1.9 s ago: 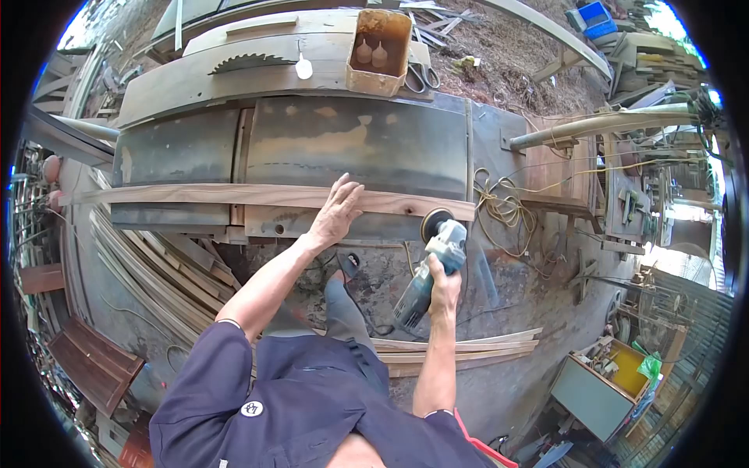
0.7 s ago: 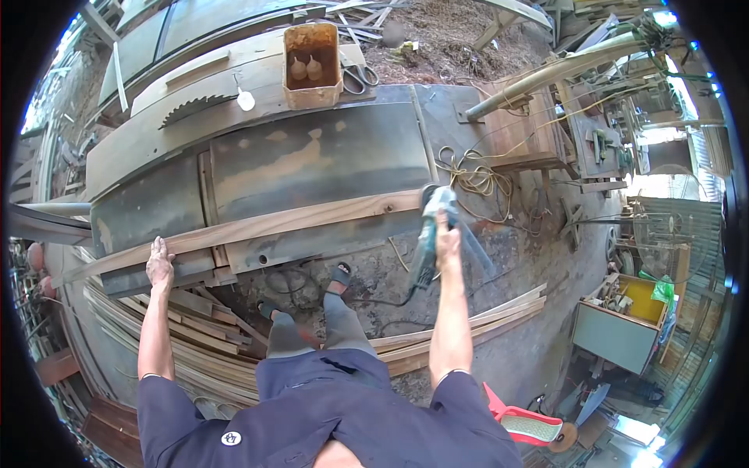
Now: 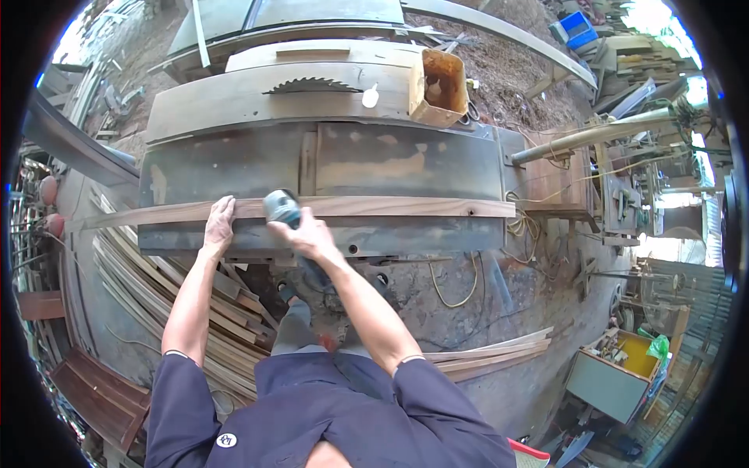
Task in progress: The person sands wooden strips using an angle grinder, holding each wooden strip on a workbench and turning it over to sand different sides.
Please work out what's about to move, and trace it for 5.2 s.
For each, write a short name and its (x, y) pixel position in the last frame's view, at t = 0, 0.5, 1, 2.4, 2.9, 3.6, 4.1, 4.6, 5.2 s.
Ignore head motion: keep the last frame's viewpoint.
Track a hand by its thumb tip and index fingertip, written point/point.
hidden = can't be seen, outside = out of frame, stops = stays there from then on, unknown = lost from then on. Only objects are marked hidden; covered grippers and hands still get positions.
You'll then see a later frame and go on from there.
teal angle grinder: (297, 234) (445, 236) (497, 240) (500, 236) (495, 232) (310, 221) (480, 232) (468, 237) (338, 229)
left hand: (231, 216)/(233, 200) (232, 221)/(227, 199) (231, 225)/(223, 205) (244, 214)/(224, 206) (233, 221)/(224, 203) (231, 219)/(228, 201) (228, 218)/(231, 197) (249, 217)/(247, 195) (250, 219)/(244, 203)
right hand: (273, 225)/(302, 217) (441, 220)/(448, 226) (511, 216)/(496, 226) (510, 217)/(502, 229) (505, 209)/(493, 217) (289, 210)/(315, 208) (485, 211)/(482, 221) (474, 217)/(470, 222) (321, 216)/(347, 217)

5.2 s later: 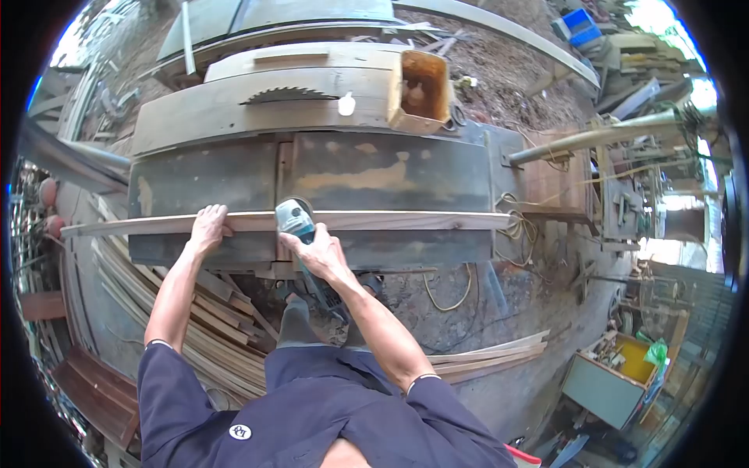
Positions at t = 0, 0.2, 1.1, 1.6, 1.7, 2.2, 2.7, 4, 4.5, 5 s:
teal angle grinder: (308, 247) (424, 252) (301, 250) (484, 254) (506, 254) (367, 263) (379, 273) (326, 281) (510, 274) (363, 284)
long wooden strip: (288, 221) (293, 220) (289, 220) (300, 222) (299, 221) (285, 228) (295, 228) (292, 239) (302, 238) (288, 241)
left hand: (230, 232)/(223, 217) (227, 233)/(222, 216) (228, 231)/(223, 218) (228, 229)/(223, 217) (228, 230)/(223, 219) (225, 230)/(226, 228) (225, 231)/(225, 227) (225, 241)/(225, 236) (225, 242)/(225, 235) (226, 248)/(224, 234)
right hand: (288, 236)/(319, 233) (419, 232)/(430, 237) (276, 239)/(308, 235) (496, 232)/(487, 243) (522, 229)/(506, 243) (355, 246)/(375, 252) (370, 255)/(387, 260) (307, 268)/(333, 269) (527, 249)/(510, 265) (351, 265)/(369, 270)

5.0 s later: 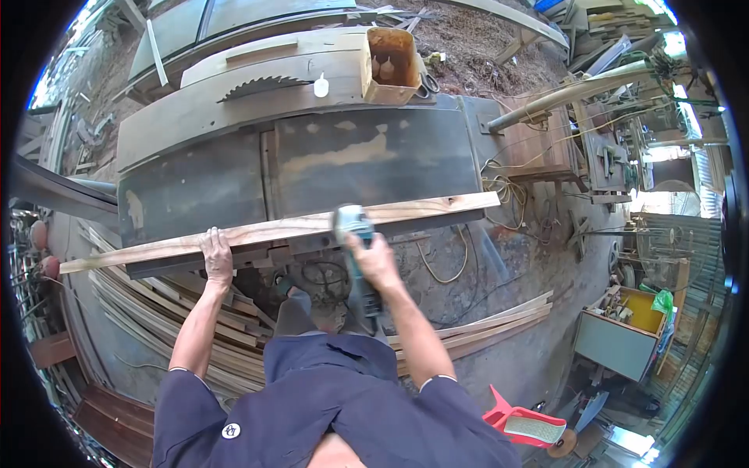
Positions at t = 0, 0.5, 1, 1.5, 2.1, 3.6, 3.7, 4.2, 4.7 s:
teal angle grinder: (360, 254) (387, 250) (486, 234) (321, 251) (440, 239) (492, 235) (480, 237) (338, 258) (391, 242)
right hand: (347, 235)/(365, 240) (375, 232)/(391, 234) (498, 212)/(484, 223) (302, 237)/(325, 234) (437, 221)/(440, 224) (501, 215)/(491, 223) (488, 216)/(479, 222) (320, 247)/(339, 240) (383, 225)/(395, 223)

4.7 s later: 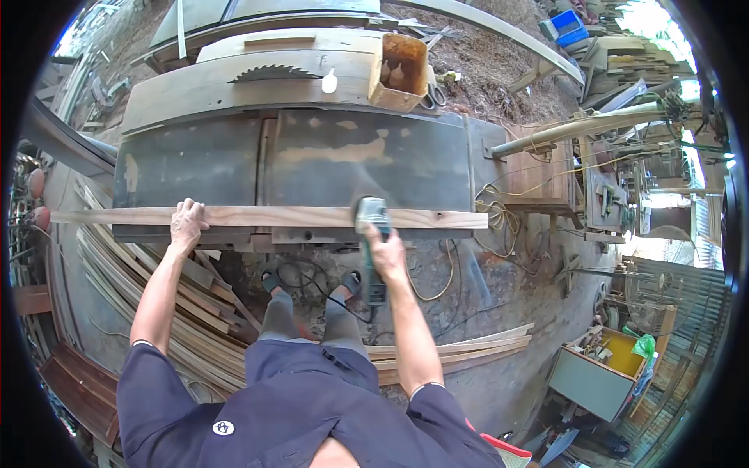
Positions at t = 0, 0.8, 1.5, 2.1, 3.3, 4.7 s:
teal angle grinder: (373, 246) (379, 251) (288, 251) (489, 248) (474, 243) (468, 245)
right hand: (367, 226)/(380, 228) (376, 231)/(384, 233) (268, 235)/(295, 236) (505, 224)/(488, 237) (490, 221)/(476, 232) (484, 219)/(472, 233)

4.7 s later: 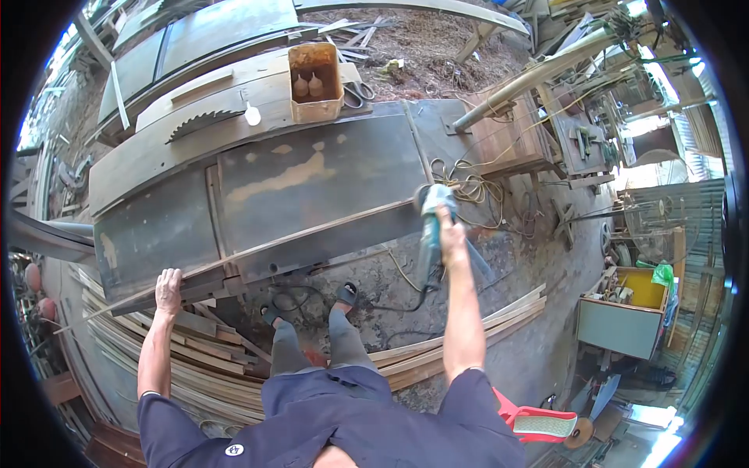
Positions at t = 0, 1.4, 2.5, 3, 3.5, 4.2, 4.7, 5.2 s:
teal angle grinder: (433, 234) (425, 246) (276, 319) (396, 343) (444, 335) (483, 331) (467, 328) (422, 314)
long wooden strip: (239, 255) (252, 255) (232, 250) (150, 238) (122, 443) (122, 339) (235, 260) (281, 225)
left hand: (178, 282)/(179, 277) (182, 287)/(183, 276) (175, 281)/(175, 275) (145, 273)/(145, 278) unknown
right hand: (441, 204)/(436, 220) (423, 225)/(425, 238) (254, 311)/(277, 305) (415, 322)/(399, 318) (464, 319)/(448, 310) (488, 320)/(491, 311) (497, 319)/(472, 305) (433, 304)/(423, 287)

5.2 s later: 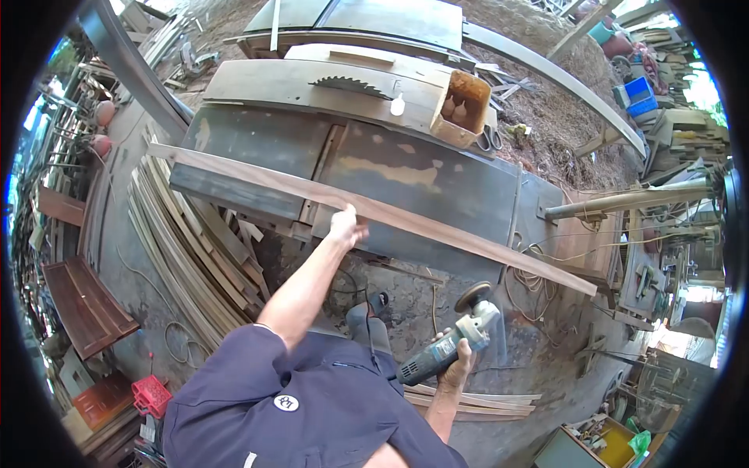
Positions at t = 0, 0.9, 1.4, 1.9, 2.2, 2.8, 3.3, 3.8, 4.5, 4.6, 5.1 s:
teal angle grinder: (449, 344) (319, 215) (476, 256) (304, 203) (297, 207) (439, 247) (387, 234) (303, 212) (486, 271) (504, 278) (385, 222)
long wooden strip: (372, 208) (355, 204) (363, 207) (329, 193) (339, 196) (370, 210) (337, 195) (339, 195) (384, 211) stops
left hand: (350, 202)/(359, 212) (227, 178)/(235, 160) (234, 180)/(236, 160) (227, 172)/(228, 158) (242, 169)/(223, 157) (246, 170)/(222, 157) (242, 171)/(228, 155) (241, 168)/(231, 155) unknown
right hand: (464, 340)/(462, 324) (301, 208)/(334, 212) (485, 229)/(480, 242) (292, 184)/(318, 197) (281, 188)/(309, 202) (448, 225)/(452, 232) (392, 209)/(400, 219) (290, 191)/(316, 204) (505, 251)/(489, 262) (527, 257)/(508, 269) (378, 200)/(393, 217)

